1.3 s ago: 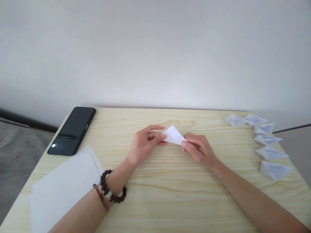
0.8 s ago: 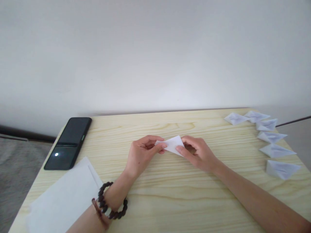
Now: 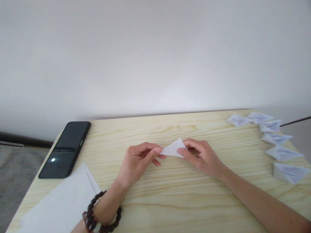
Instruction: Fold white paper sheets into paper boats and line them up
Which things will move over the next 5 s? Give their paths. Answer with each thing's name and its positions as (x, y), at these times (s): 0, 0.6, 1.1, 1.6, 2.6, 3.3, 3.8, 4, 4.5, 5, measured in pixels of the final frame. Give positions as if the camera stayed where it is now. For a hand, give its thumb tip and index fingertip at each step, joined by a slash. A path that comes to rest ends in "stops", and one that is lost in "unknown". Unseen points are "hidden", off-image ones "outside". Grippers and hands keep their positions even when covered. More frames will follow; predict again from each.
folded white paper: (175, 148) (174, 149) (170, 139) (170, 142) (167, 149) (169, 150) (171, 152) stops
left hand: (161, 149)/(164, 151) (165, 153)/(166, 154) (157, 143)/(155, 144) (160, 147)/(161, 147) (164, 156)/(164, 162) (170, 162)/(164, 138) (170, 162)/(165, 142) (171, 162)/(165, 143) (170, 161)/(164, 143) (170, 159)/(164, 143)
right hand: (179, 151)/(178, 155) (179, 152)/(175, 150) (183, 143)/(177, 146) (184, 144)/(177, 144) (180, 149)/(176, 154) (182, 150)/(177, 149) (181, 160)/(180, 147) (177, 160)/(179, 155) (177, 160)/(179, 161) (178, 161)/(179, 163)

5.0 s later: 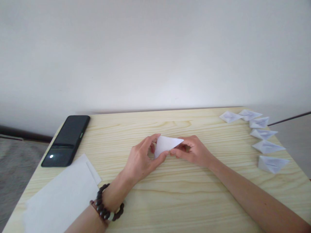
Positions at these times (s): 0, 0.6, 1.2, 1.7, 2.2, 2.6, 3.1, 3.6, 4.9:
folded white paper: (166, 144) (167, 143) (167, 142) (171, 143) (170, 144) (162, 146) (164, 143) (162, 143) (163, 150)
left hand: (163, 151)/(159, 136) (165, 150)/(161, 134) (164, 150)/(162, 133) (166, 152)/(167, 131) (165, 152)/(168, 133) (159, 147)/(163, 138) (162, 145)/(163, 131) (156, 140)/(161, 131) (163, 140)/(163, 141)
right hand: (171, 152)/(172, 154) (171, 149)/(177, 156) (173, 148)/(176, 154) (172, 146)/(176, 152) (169, 146)/(175, 153) (168, 146)/(168, 145) (175, 144)/(167, 142) (174, 146)/(163, 143) (167, 147)/(179, 154)

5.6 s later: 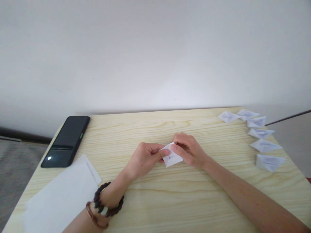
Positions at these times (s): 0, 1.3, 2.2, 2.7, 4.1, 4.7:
folded white paper: (171, 155) (165, 143) (167, 146) (171, 149) (167, 160) (168, 149)
left hand: (171, 151)/(172, 158) (171, 152)/(168, 151) (171, 155)/(168, 165) (172, 157)/(167, 162) (166, 146)/(159, 158) (167, 147)/(168, 144)
right hand: (171, 147)/(179, 154) (172, 145)/(184, 153) (173, 146)/(183, 154) (175, 142)/(185, 152) (172, 154)/(187, 157) (173, 145)/(186, 152)

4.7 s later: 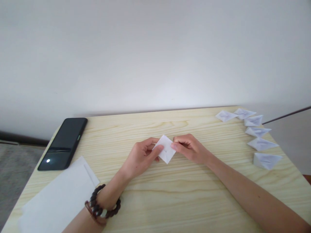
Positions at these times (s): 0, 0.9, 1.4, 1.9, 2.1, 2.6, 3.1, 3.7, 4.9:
folded white paper: (166, 149) (165, 140) (163, 140) (162, 138) (161, 138) (161, 144) stops
left hand: (165, 147)/(166, 144) (161, 150)/(162, 145) (159, 149)/(159, 144) (158, 144)/(158, 143) (155, 142)/(157, 142) (156, 144)/(158, 142) (156, 142)/(156, 141) (155, 141)/(156, 140) (154, 153)/(157, 146)
right hand: (170, 145)/(183, 152) (170, 142)/(168, 141) (171, 141)/(167, 132) (171, 141)/(165, 136) (170, 141)/(165, 140) (167, 142)/(164, 142) (167, 139)/(164, 136) (168, 139)/(165, 138) (184, 151)/(171, 144)

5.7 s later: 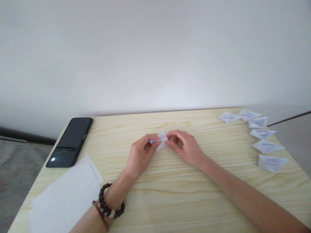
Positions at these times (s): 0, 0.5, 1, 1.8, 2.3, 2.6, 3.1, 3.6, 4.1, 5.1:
folded white paper: (160, 140) (162, 146) (165, 148) (163, 151) (164, 153) (166, 152) (166, 150) (166, 152) (165, 148) (165, 144)
left hand: (159, 142)/(159, 139) (164, 145)/(164, 142) (166, 146)/(167, 153) (166, 149)/(166, 157) (167, 150)/(163, 159) (168, 151)/(166, 158) (166, 150)/(168, 156) (166, 148)/(165, 157) (166, 149)/(163, 151) (165, 149)/(163, 142)
right hand: (167, 142)/(167, 138) (169, 147)/(177, 154) (172, 145)/(181, 157) (170, 151)/(183, 157) (171, 152)/(183, 157) (173, 150)/(186, 155) (173, 150)/(187, 155) (172, 151)/(186, 156) (171, 147)/(169, 138) (172, 145)/(169, 137)

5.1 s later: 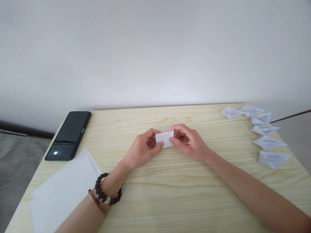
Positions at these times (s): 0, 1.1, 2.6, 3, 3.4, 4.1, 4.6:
left hand: (164, 144)/(162, 138) (164, 141)/(165, 140) (160, 137)/(160, 137) (160, 138)/(159, 136) (159, 138)/(158, 137) (157, 138)/(158, 129) (160, 139)/(161, 134)
right hand: (172, 140)/(168, 132) (172, 142)/(174, 144) (169, 136)/(169, 137) (170, 136)/(170, 134) (170, 135)/(168, 137) (172, 143)/(165, 137) (170, 140)/(166, 134)

